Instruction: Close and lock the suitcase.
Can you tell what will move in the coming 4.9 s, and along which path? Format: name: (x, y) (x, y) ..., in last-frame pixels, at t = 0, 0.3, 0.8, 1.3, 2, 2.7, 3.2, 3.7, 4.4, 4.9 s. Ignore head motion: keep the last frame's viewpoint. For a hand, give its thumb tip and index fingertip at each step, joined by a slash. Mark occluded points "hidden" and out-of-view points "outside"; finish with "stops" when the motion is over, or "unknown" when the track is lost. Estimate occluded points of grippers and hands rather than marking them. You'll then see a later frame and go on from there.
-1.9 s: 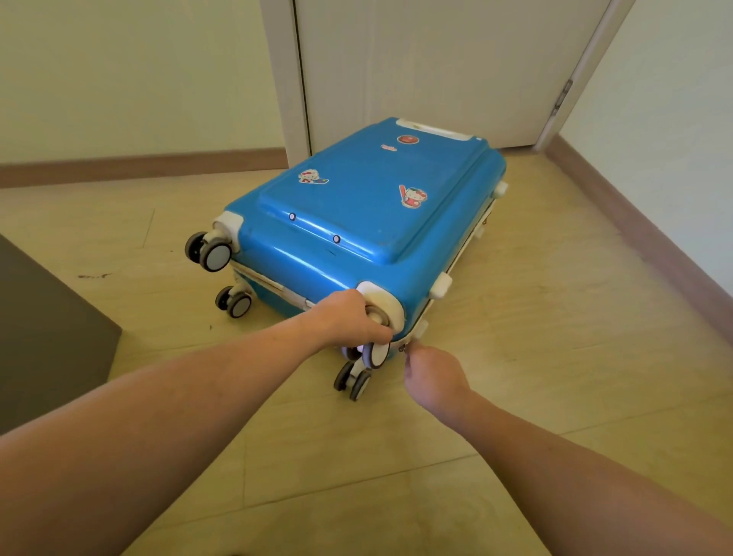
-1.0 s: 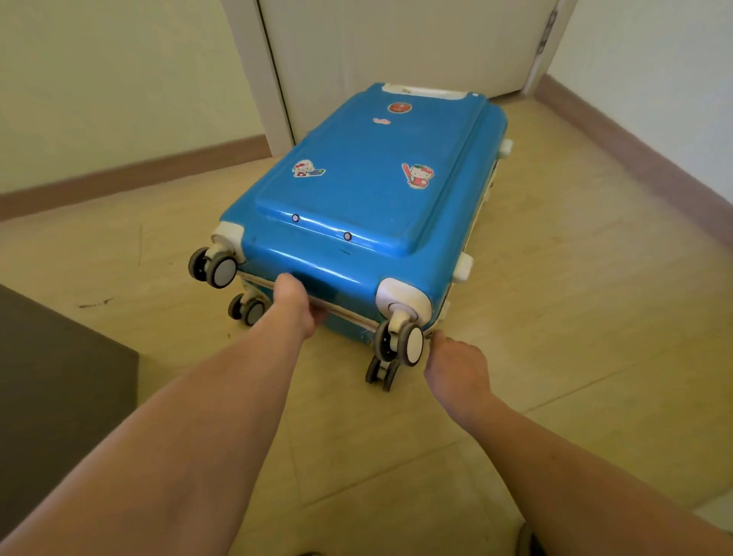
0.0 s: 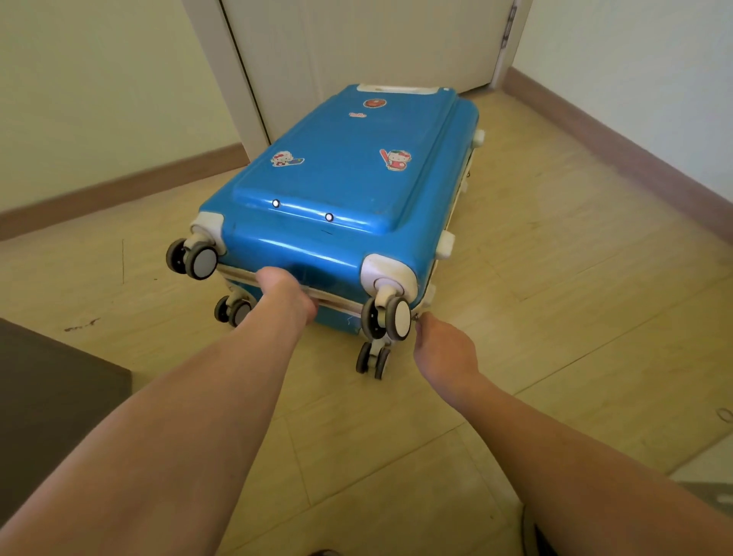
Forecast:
blue hard-shell suitcase: (341, 206) (344, 206) (374, 182) (435, 81) outside outside outside outside outside outside
left hand: (276, 270)/(293, 271) (281, 265)/(298, 265) (363, 171)/(377, 194) (455, 20)/(437, 39) outside outside outside outside outside outside
right hand: (423, 324)/(422, 326) (435, 317)/(433, 316) (540, 214)/(534, 225) (677, 76)/(661, 89) outside outside outside outside outside outside

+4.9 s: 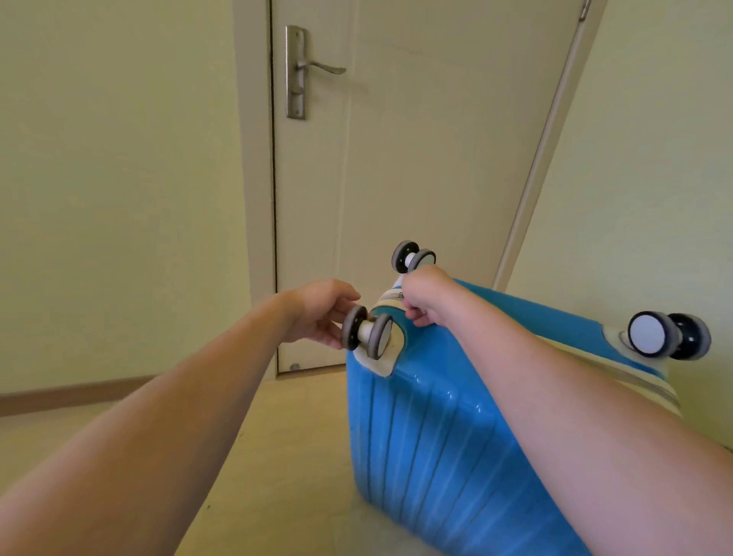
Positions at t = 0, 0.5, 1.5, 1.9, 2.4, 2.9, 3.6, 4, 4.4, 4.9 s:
blue hard-shell suitcase: (487, 418) (449, 414) (442, 431) (475, 431) (479, 440) (497, 443) (496, 443) (482, 426) (484, 418) (480, 407)
left hand: (356, 299)/(360, 321) (367, 329)/(377, 343) (399, 364)/(401, 397) (496, 389)/(480, 421) (488, 420)/(426, 377) (491, 381)/(439, 331) (457, 417)/(450, 420) (417, 420)/(420, 416) (417, 428)/(410, 438) (416, 426)/(399, 438)
right hand: (414, 291)/(400, 292) (396, 295)/(391, 302) (415, 306)/(422, 308) (512, 332)/(508, 339) (521, 385)/(515, 368) (538, 340)/(543, 352) (484, 388)/(494, 394) (475, 415)/(485, 423) (449, 443)/(452, 439) (421, 504)/(418, 486)

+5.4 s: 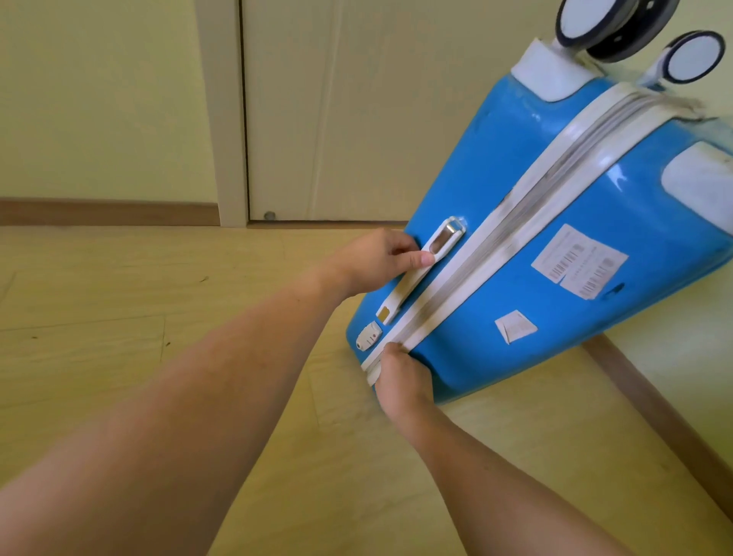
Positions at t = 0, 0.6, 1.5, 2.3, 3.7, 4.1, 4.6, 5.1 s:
blue hard-shell suitcase: (527, 235) (521, 227) (525, 241) (509, 219) (276, 449) (223, 477) (184, 492) (438, 348)
left hand: (434, 252)/(415, 271) (425, 248)/(410, 264) (305, 371)/(302, 380) (352, 338)/(295, 293) outside outside outside (182, 145)/(237, 143)
right hand: (391, 363)/(393, 350) (389, 364)/(385, 346) (399, 287)/(396, 276) (385, 247)/(401, 237) (274, 264)/(280, 257) outside outside outside

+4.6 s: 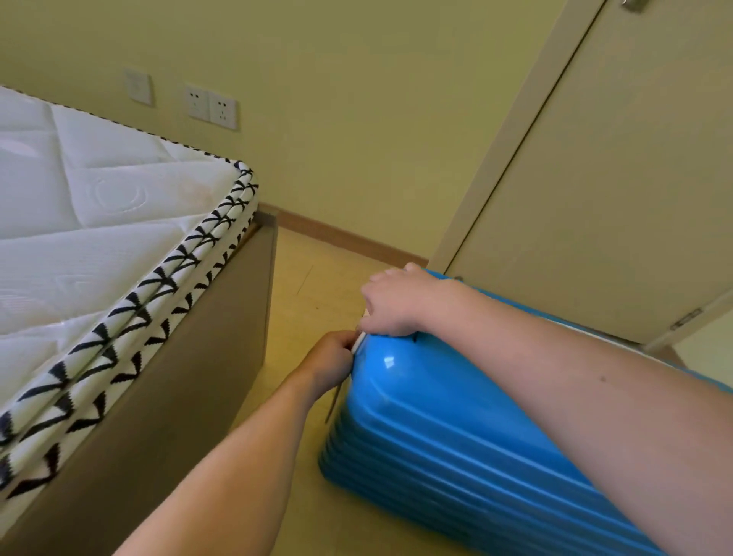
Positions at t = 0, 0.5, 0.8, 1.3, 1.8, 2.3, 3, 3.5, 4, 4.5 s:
blue hard-shell suitcase: (504, 418) (687, 405) outside outside (712, 364) outside (721, 400) (698, 395) (713, 391) (713, 351)
left hand: (350, 362)/(363, 361) (577, 271)/(589, 272) (697, 278)/(719, 294) outside outside outside outside (706, 399)/outside outside outside
right hand: (359, 317)/(370, 303) (682, 217)/(670, 222) outside outside outside outside outside outside outside outside

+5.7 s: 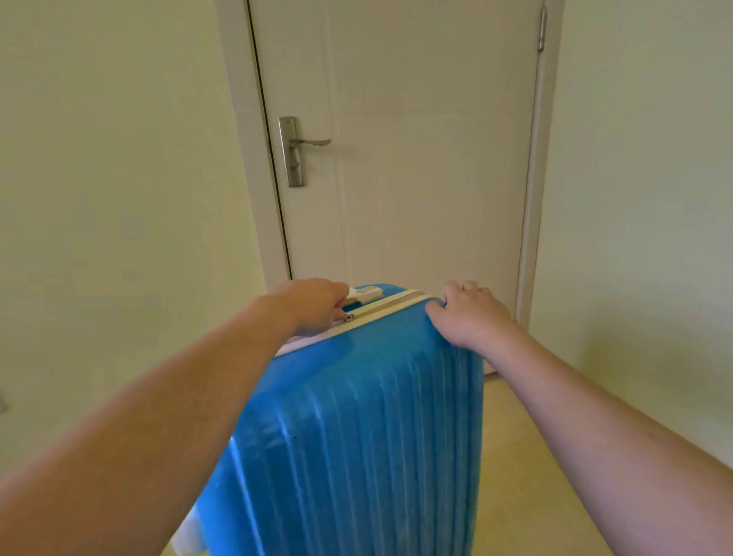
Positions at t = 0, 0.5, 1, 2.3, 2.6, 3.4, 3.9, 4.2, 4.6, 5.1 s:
blue hard-shell suitcase: (355, 424) (312, 433) (312, 437) (320, 458) (325, 455) (329, 450) (354, 467) (366, 470) (359, 474) (365, 555)
right hand: (435, 298)/(449, 297) (425, 354)/(425, 326) (408, 341)/(395, 316) (430, 442)/(429, 427) (419, 442)/(427, 427) (381, 485)/(386, 481) (415, 459)/(420, 460) (423, 429)/(428, 431) (413, 406)/(420, 404) (382, 455)/(391, 454)

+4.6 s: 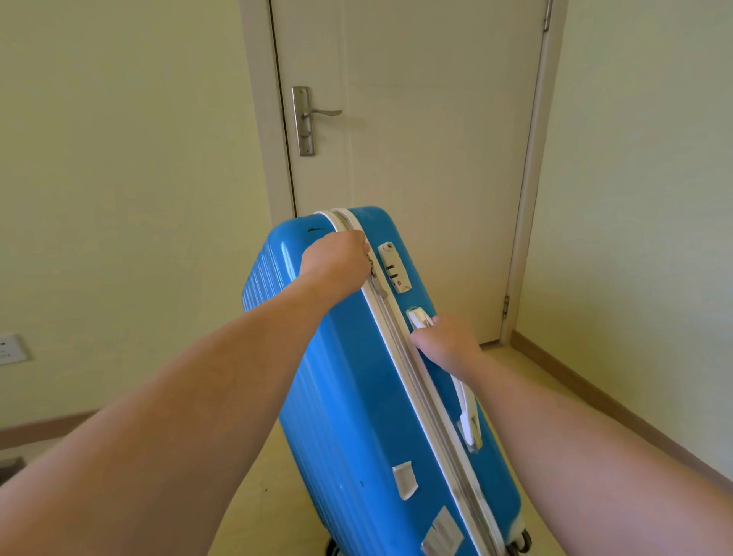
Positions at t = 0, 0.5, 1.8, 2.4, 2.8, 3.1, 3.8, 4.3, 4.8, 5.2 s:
blue hard-shell suitcase: (372, 390) (375, 455) (377, 492) (415, 490) (418, 488) (417, 491) (369, 490) (383, 494) (399, 494) (406, 475)
left hand: (350, 251)/(355, 261) (288, 344)/(289, 356) (325, 414)/(295, 400) (361, 410)/(352, 407) (451, 431)/(379, 414) (451, 442)/(378, 414) (381, 474)/(370, 427) (397, 434)/(403, 417) (464, 450)/(448, 438) (500, 439)/(491, 426)
right hand: (418, 340)/(423, 339) (389, 382)/(397, 381) (373, 379)/(367, 394) (417, 383)/(411, 391) (414, 381)/(386, 386) (407, 380)/(389, 391) (414, 413)/(414, 405) (431, 427)/(417, 415) (532, 389)/(515, 375) (516, 388)/(498, 383)

